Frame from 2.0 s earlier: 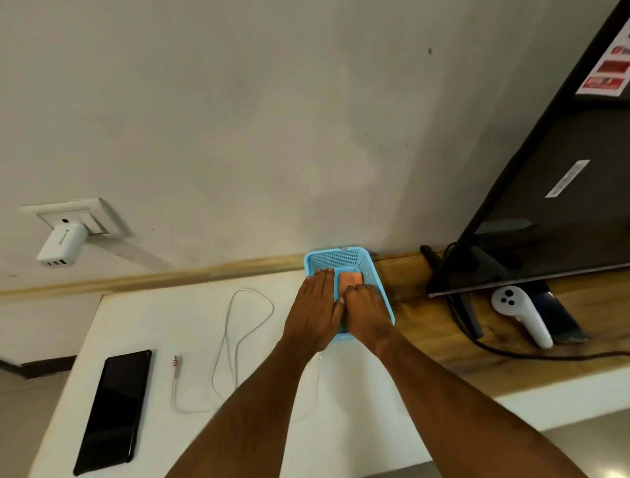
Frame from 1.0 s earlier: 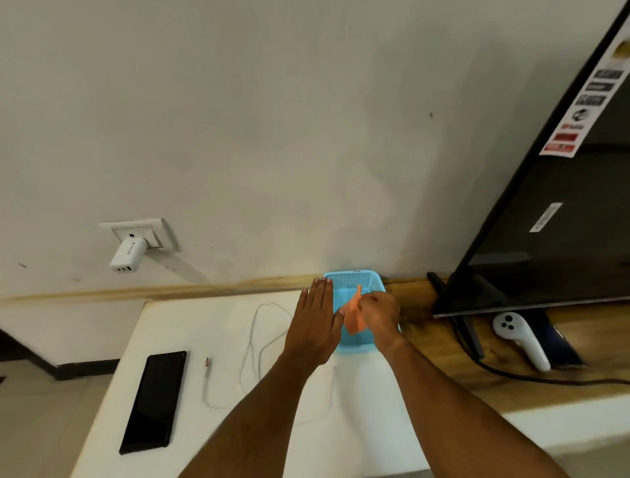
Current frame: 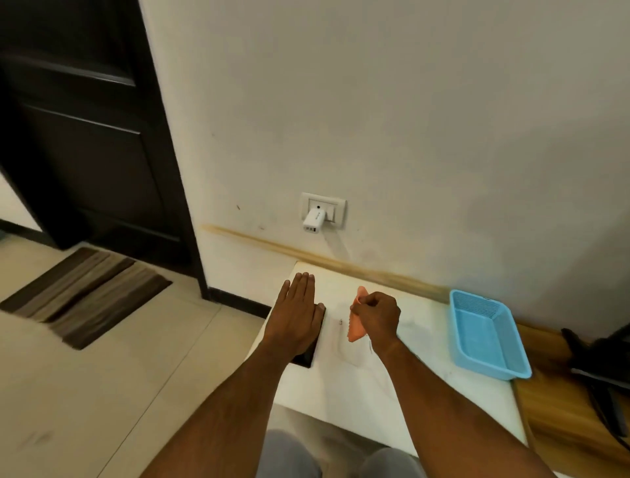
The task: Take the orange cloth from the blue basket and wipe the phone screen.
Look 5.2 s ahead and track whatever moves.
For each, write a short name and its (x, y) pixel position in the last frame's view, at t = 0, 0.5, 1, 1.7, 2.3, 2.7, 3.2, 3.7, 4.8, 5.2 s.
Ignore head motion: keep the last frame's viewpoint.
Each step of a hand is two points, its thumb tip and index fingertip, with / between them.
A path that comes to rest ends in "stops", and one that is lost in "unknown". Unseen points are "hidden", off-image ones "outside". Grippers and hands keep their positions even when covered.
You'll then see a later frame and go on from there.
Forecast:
orange cloth: (357, 317) (309, 310) (308, 317) (315, 310) (367, 283) (410, 290) (416, 294) (413, 292) (414, 290) (415, 277)
black smartphone: (309, 343) (309, 343) (309, 343) (314, 326) (364, 298) (410, 315) (406, 317) (400, 316) (406, 303) (406, 297)
left hand: (317, 305)/(307, 285) (293, 319)/(287, 301) (302, 331)/(294, 313) (310, 310)/(304, 307) (350, 270)/(355, 288) (395, 286)/(425, 299) (384, 287)/(410, 301) (383, 290)/(406, 297) (387, 282)/(409, 288) (389, 277)/(411, 282)
right hand: (352, 308)/(357, 308) (312, 319)/(310, 313) (312, 315)/(312, 325) (319, 310)/(325, 308) (369, 289)/(381, 270) (417, 302)/(423, 279) (420, 303)/(417, 279) (393, 329)/(405, 295) (393, 328)/(407, 293) (393, 312)/(407, 282)

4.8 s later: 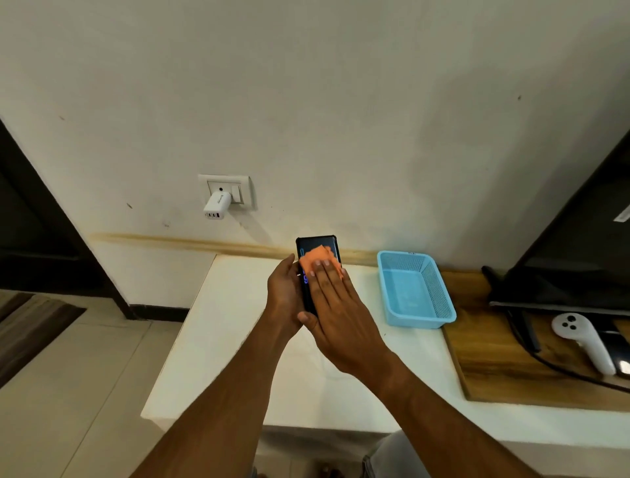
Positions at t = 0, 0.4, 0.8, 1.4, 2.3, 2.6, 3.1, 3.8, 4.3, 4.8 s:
orange cloth: (320, 261) (321, 248) (330, 248) (332, 231) (326, 233) (323, 245) (329, 237) (328, 246) (330, 280) (335, 280)
black smartphone: (320, 277) (321, 270) (322, 276) (327, 270) (332, 272) (333, 263) (328, 267) (331, 269) (327, 267) (323, 265)
left hand: (295, 259)/(320, 260) (299, 253)/(324, 253) (304, 255)/(326, 257) (311, 249)/(333, 252) (293, 237)/(330, 249) (289, 234)/(327, 245) (309, 250)/(328, 250) (314, 254)/(333, 253) (306, 253)/(323, 253) (305, 251)/(324, 250)
right hand: (302, 308)/(314, 267) (302, 290)/(316, 254) (314, 284)/(326, 253) (314, 263)/(326, 236) (313, 268)/(323, 239) (306, 289)/(318, 253) (314, 276)/(326, 246) (327, 271)/(323, 255) (339, 302)/(329, 292) (347, 294)/(335, 278)

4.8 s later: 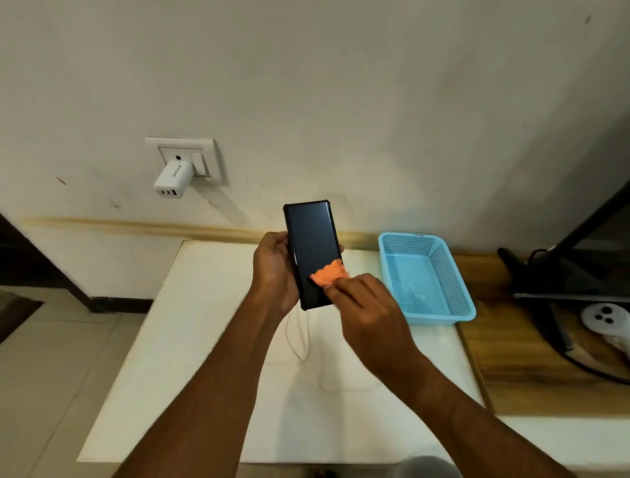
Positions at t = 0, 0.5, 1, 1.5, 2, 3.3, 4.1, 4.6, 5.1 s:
orange cloth: (330, 274) (328, 229) (321, 210) (331, 271) (318, 223) (326, 211) (346, 214) (345, 235) (346, 255)
black smartphone: (314, 254) (325, 262) (329, 268) (319, 256) (329, 264) (330, 269) (327, 267) (328, 265) (325, 261)
left hand: (290, 237)/(314, 234) (303, 241)/(326, 241) (306, 243)/(330, 244) (294, 236)/(323, 235) (308, 241)/(332, 236) (304, 244)/(325, 246) (299, 237)/(325, 240) (298, 237)/(324, 241) (292, 235)/(315, 237)
right hand: (346, 292)/(330, 273) (329, 244)/(324, 222) (325, 226)/(317, 210) (341, 292)/(328, 273) (321, 241)/(312, 226) (338, 218)/(331, 211) (349, 220)/(348, 207) (352, 244)/(351, 227) (354, 268)/(353, 249)

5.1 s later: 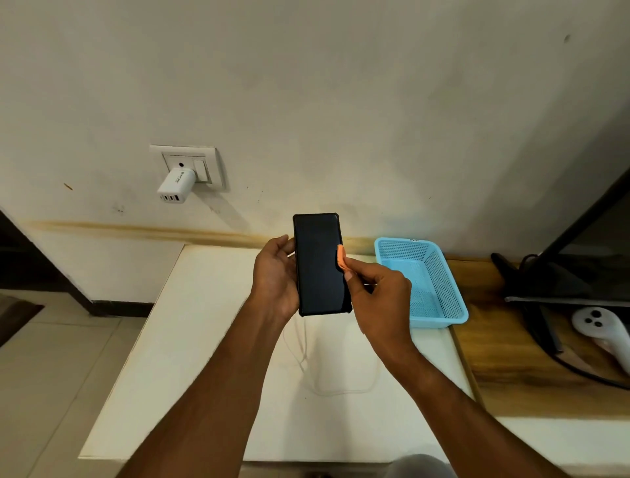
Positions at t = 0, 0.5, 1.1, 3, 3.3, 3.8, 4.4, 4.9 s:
orange cloth: (342, 258) (348, 289) (348, 293) (303, 232) (304, 227) (315, 225) (327, 223) (308, 225)
black smartphone: (321, 264) (317, 257) (315, 258) hidden (334, 284) (335, 287) (327, 277) (330, 282)
right hand: (349, 270)/(348, 252) (351, 288)/(352, 269) (343, 293)/(354, 281) (313, 246)/(307, 237) (317, 236)/(311, 231) (317, 235)/(305, 236) (338, 226)/(338, 231) (315, 231)/(313, 238)

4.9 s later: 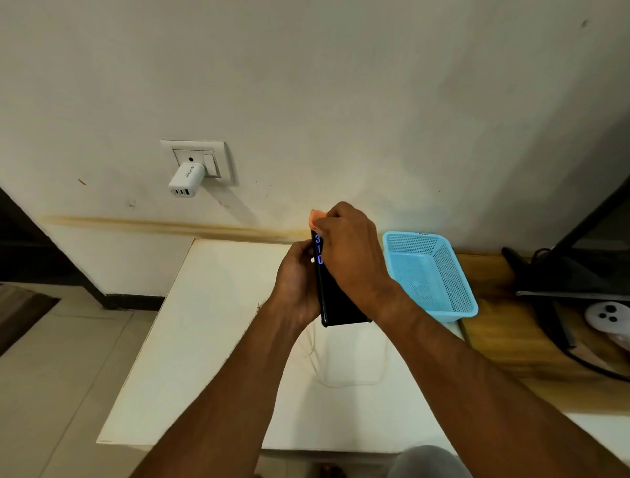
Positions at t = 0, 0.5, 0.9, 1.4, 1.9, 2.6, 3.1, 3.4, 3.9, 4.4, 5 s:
orange cloth: (317, 219) (303, 265) (313, 229) (335, 222) (329, 279) (303, 251) (305, 292) (311, 304) (307, 284) (310, 236) (292, 280)
black smartphone: (339, 275) (326, 263) (335, 277) (334, 271) (318, 262) (322, 268) (312, 259) (311, 260) (316, 263) (327, 278) (310, 276)
left hand: (319, 242)/(339, 247) (305, 240)/(326, 239) (320, 247)/(341, 247) (311, 243)/(332, 248) (296, 239)/(325, 236) (305, 243)/(326, 241) (291, 238)/(317, 233) (290, 240)/(315, 232) (296, 241)/(323, 238) (308, 251)/(327, 251) (290, 250)/(310, 251)
right hand: (323, 224)/(322, 231) (314, 283)/(309, 267) (321, 243)/(314, 240) (340, 225)/(341, 233) (351, 291)/(338, 279) (306, 256)/(304, 251) (309, 311)/(305, 300) (326, 315)/(313, 301) (315, 299)/(308, 283) (325, 238)/(320, 239) (322, 277)/(314, 274)

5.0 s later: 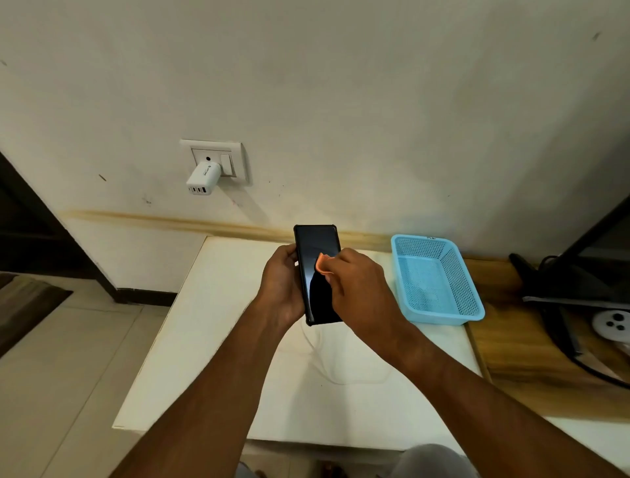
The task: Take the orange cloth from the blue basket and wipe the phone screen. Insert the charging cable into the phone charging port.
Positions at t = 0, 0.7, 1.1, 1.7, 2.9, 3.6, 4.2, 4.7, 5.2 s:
orange cloth: (324, 264) (412, 391) (425, 380) stops
black smartphone: (321, 274) (289, 280) (273, 282) (267, 288) (266, 293) (255, 300) (244, 307) (224, 317) (221, 322)
left hand: (302, 248)/(322, 250) (270, 257)/(295, 254) (252, 261)/(278, 256) (247, 266)/(274, 263) (246, 272)/(268, 266) (232, 280)/(249, 280) (222, 286)/(237, 287) (207, 294)/(220, 298) (202, 294)/(214, 304)
right hand: (333, 275)/(326, 271) (403, 346)/(399, 340) (413, 358)/(411, 343) (405, 333)/(399, 335) (382, 335)/(388, 325) (385, 338)/(387, 327) (379, 333)/(388, 318) (257, 315)/(257, 304) (246, 316)/(241, 325)

